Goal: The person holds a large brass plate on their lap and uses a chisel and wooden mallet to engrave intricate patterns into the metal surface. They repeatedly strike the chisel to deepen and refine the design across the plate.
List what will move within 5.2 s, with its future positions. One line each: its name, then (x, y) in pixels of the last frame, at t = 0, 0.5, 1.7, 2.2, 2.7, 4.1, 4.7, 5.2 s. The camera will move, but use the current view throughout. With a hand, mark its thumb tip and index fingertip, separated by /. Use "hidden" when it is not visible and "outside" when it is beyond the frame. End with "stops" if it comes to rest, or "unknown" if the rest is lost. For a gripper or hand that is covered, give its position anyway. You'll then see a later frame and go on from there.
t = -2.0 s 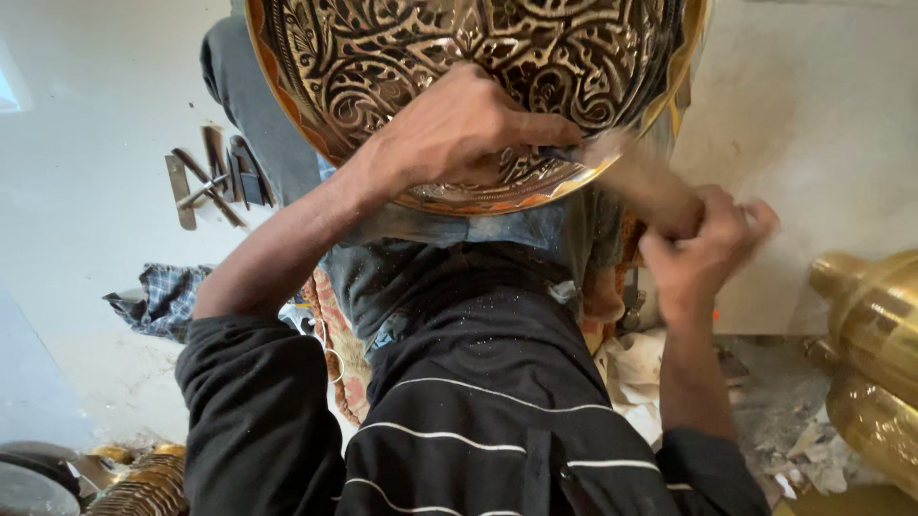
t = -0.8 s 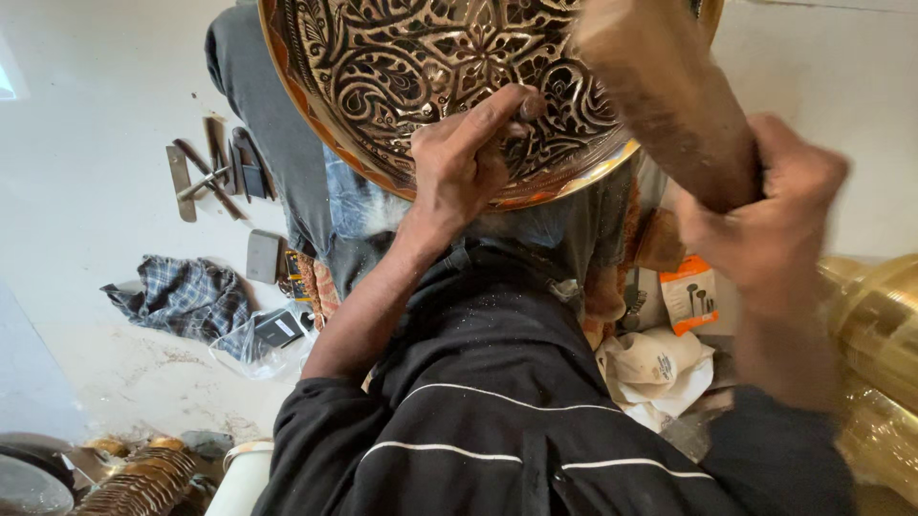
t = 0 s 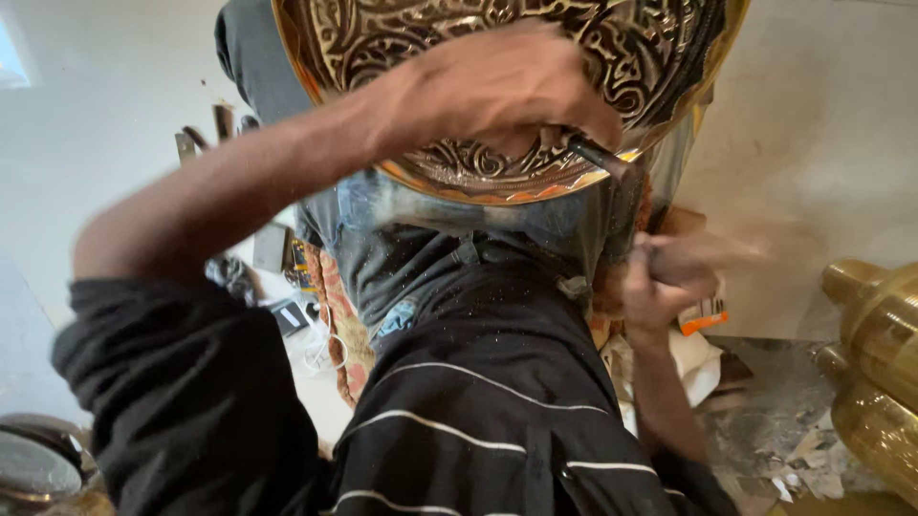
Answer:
engraved brass plate: (509, 64) (514, 75) (510, 46) (509, 81) (495, 106) stops
dark metal chisel: (588, 151) (592, 166) (456, 65) (551, 139) (529, 132) (543, 138) (545, 134) (549, 143)
wooden mallet stick: (696, 258) (688, 280) (759, 278) (668, 206) (651, 201) (641, 172) (647, 158) (688, 215)
left hand: (555, 128)/(613, 141) (564, 136)/(605, 164) (483, 107)/(480, 40) (495, 131)/(572, 117) (473, 143)/(534, 111) (474, 135)/(558, 114) (474, 135)/(557, 113) (475, 146)/(560, 113)
right hand: (639, 238)/(653, 245) (616, 224)/(634, 232) (592, 216)/(638, 213) (575, 245)/(591, 247) (571, 242)/(588, 244) (651, 213)/(673, 221) (648, 216)/(670, 221) (641, 207)/(659, 207)

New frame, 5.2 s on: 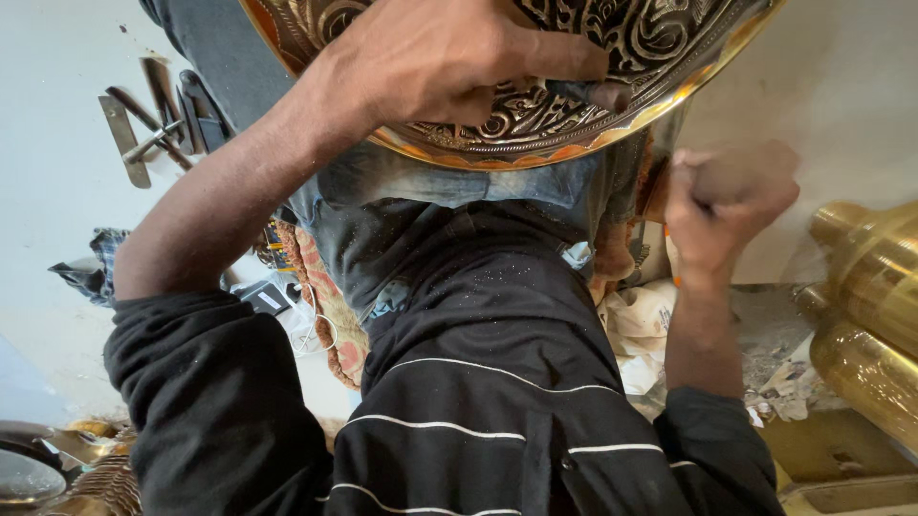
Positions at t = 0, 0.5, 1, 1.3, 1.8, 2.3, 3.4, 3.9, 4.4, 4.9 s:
engraved brass plate: (509, 50) (514, 43) (517, 42) (509, 41) (517, 38) (513, 37) (519, 24) (525, 13) (524, 12) outside
dark metal chisel: (585, 93) (580, 90) (577, 89) (564, 86) (575, 89) (572, 87) (577, 86) (583, 86) (578, 81) outside
wooden mallet stick: (734, 175) (719, 163) (744, 172) (706, 96) (805, 170) (689, 116) (731, 119) (743, 166) (695, 140) (689, 118)
left hand: (486, 100)/(604, 52) (484, 111)/(612, 49) (479, 109)/(606, 56) (475, 108)/(602, 55) (484, 113)/(611, 56) (485, 111)/(609, 57) (480, 108)/(600, 49) (490, 99)/(612, 45) (486, 103)/(605, 50) outside
right hand: (675, 167)/(700, 166) (678, 153)/(721, 146) (672, 164)/(711, 152) (675, 154)/(707, 141) (686, 138)/(710, 154) (676, 150)/(712, 145) (650, 141)/(670, 161) (684, 154)/(737, 138) (687, 160)/(706, 154) (585, 142)/(590, 126)

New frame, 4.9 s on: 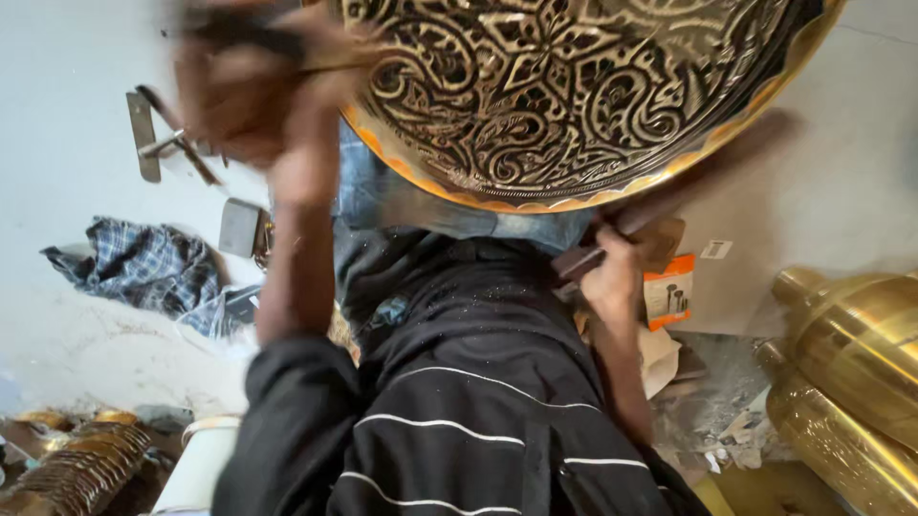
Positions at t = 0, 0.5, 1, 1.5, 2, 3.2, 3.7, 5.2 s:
engraved brass plate: (562, 69) (565, 53) (567, 109) (570, 137) (564, 135) (568, 146) (568, 138) (562, 138)
dark metal chisel: (244, 29) (106, 76) (624, 172) (605, 209) (599, 209) (604, 213) (604, 205) (595, 192)
wooden mallet stick: (681, 193) (589, 263) (691, 261) (676, 266) (663, 253) (678, 245) (699, 293) (657, 218)
left hand: (338, 6)/outside (182, 47)/outside (561, 177)/(658, 153) (582, 205)/(638, 231) (583, 206)/(626, 234) (596, 237)/(656, 246) (588, 211)/(631, 225) (557, 195)/(627, 198)
right hand: (592, 201)/(597, 186) (617, 166)/(641, 131) (571, 248)/(605, 226) (603, 228)/(638, 226) (602, 219)/(623, 226) (613, 216)/(636, 230) (621, 214)/(651, 224) (622, 224)/(634, 234)

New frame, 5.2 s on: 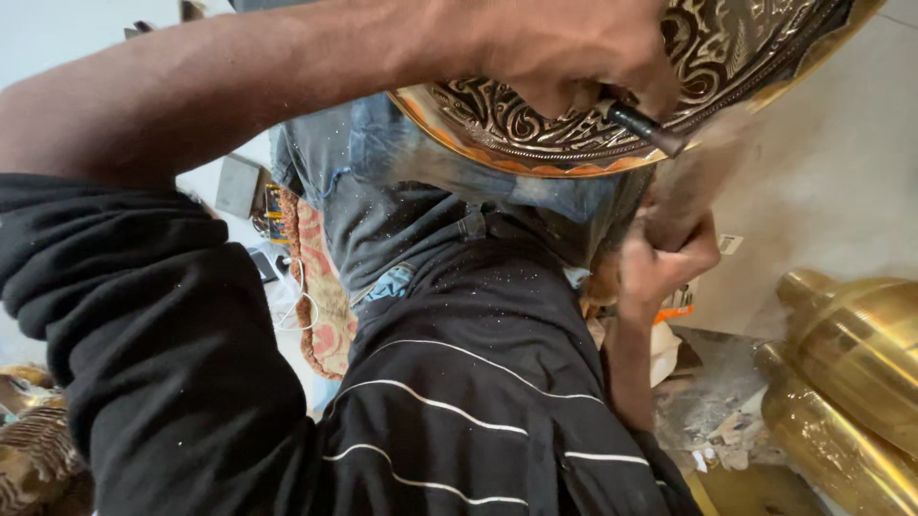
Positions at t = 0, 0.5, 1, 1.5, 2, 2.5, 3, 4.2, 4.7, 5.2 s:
engraved brass plate: (610, 60) (611, 63) (610, 64) (604, 64) (602, 51) (598, 54) (592, 44) (601, 15) (608, 13) (611, 16)
dark metal chisel: (641, 126) (648, 127) (646, 121) (643, 116) (648, 107) (644, 99) (638, 89) (661, 78) (665, 69) (669, 70)
wooden mallet stick: (691, 179) (685, 197) (714, 160) (715, 185) (790, 211) (806, 238) (800, 204) (858, 179) (899, 203) outside
left hand: (596, 130)/(678, 132) (602, 124)/(689, 136) (576, 110)/(662, 117) (570, 103)/(639, 101) (571, 99)/(657, 94) (559, 99)/(685, 80) (556, 89)/(679, 70) (554, 88)/(680, 40) (564, 77)/(680, 30) (568, 75)/(678, 28)
right hand: (652, 186)/(666, 196) (654, 179)/(674, 197) (651, 197)/(661, 207) (662, 195)/(677, 209) (677, 202)/(712, 216) (704, 187)/(742, 198) (710, 176)/(736, 201) (736, 175)/(771, 180) (781, 171)/(811, 185) (775, 158)/(822, 159)

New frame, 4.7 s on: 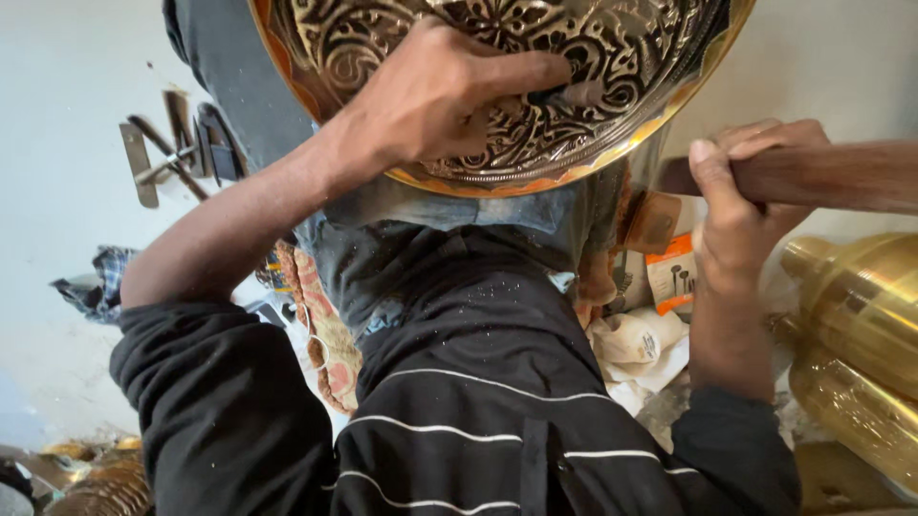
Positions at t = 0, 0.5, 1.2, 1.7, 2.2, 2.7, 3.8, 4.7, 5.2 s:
engraved brass plate: (499, 57) (504, 59) (505, 55) (506, 51) (504, 42) (500, 39) (501, 31) (499, 28) (509, 54)
dark metal chisel: (559, 95) (565, 94) (559, 89) (545, 92) (556, 82) (545, 85) (545, 87) (169, 175) (598, 147)
wooden mallet stick: (803, 175) (812, 147) (710, 132) (663, 105) (710, 120) (846, 137) (818, 132) (585, 238) (711, 194)
left hand: (479, 114)/(559, 63) (483, 111)/(559, 61) (478, 101)/(560, 54) (477, 113)/(563, 55) (478, 111)/(556, 53) (465, 110)/(539, 49) (463, 120)/(535, 53) (225, 164)/(162, 147) (575, 171)/(621, 116)
right hand: (696, 162)/(726, 170) (686, 152)/(723, 147) (702, 151)/(732, 154) (693, 166)/(737, 147) (703, 174)/(734, 157) (702, 152)/(725, 168) (687, 158)/(718, 157) (578, 182)/(588, 144) (603, 242)/(623, 234)

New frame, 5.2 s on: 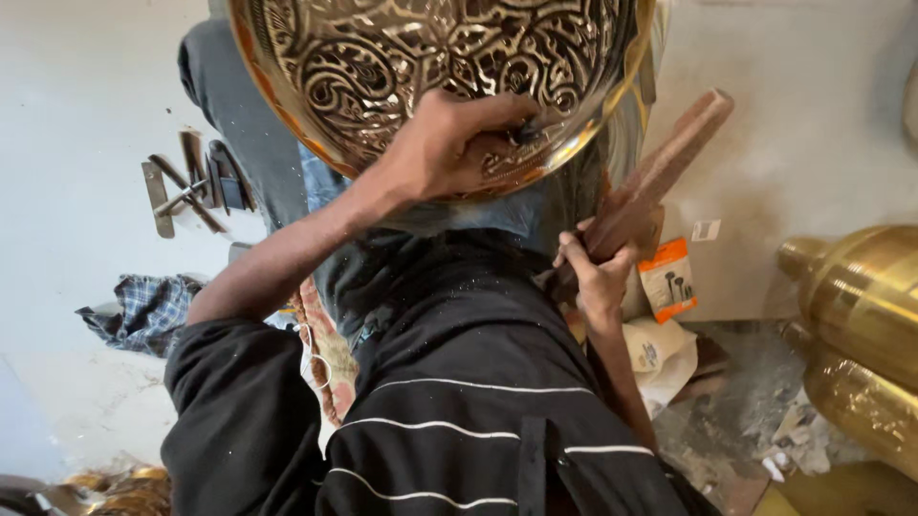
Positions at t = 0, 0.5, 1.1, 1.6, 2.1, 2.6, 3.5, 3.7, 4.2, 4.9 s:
engraved brass plate: (438, 60) (444, 76) (443, 81) (439, 78) (438, 74) (438, 75) (439, 69) (442, 70) (445, 55) (439, 59)
dark metal chisel: (524, 133) (534, 143) (548, 151) (541, 151) (536, 152) (531, 154) (530, 157) (536, 157) (513, 119) (531, 136)
wooden mallet stick: (653, 179) (665, 144) (688, 207) (654, 169) (677, 206) (616, 173) (615, 177) (757, 197) (658, 188) (619, 115)
left hand: (509, 156)/(537, 104) (497, 162)/(541, 120) (526, 164)/(558, 131) (521, 168)/(556, 127) (521, 168)/(553, 129) (501, 166)/(551, 128) (498, 170)/(541, 134) (490, 169)/(543, 133) (489, 136)/(534, 108) (487, 158)/(531, 113)
right hand: (561, 232)/(580, 223) (596, 212)/(622, 206) (628, 213)/(642, 213) (609, 221)/(630, 222) (642, 210)/(660, 224) (639, 212)/(661, 210) (633, 211)/(660, 202) (636, 200)/(657, 199) (596, 217)/(608, 219) (606, 180)/(634, 174)

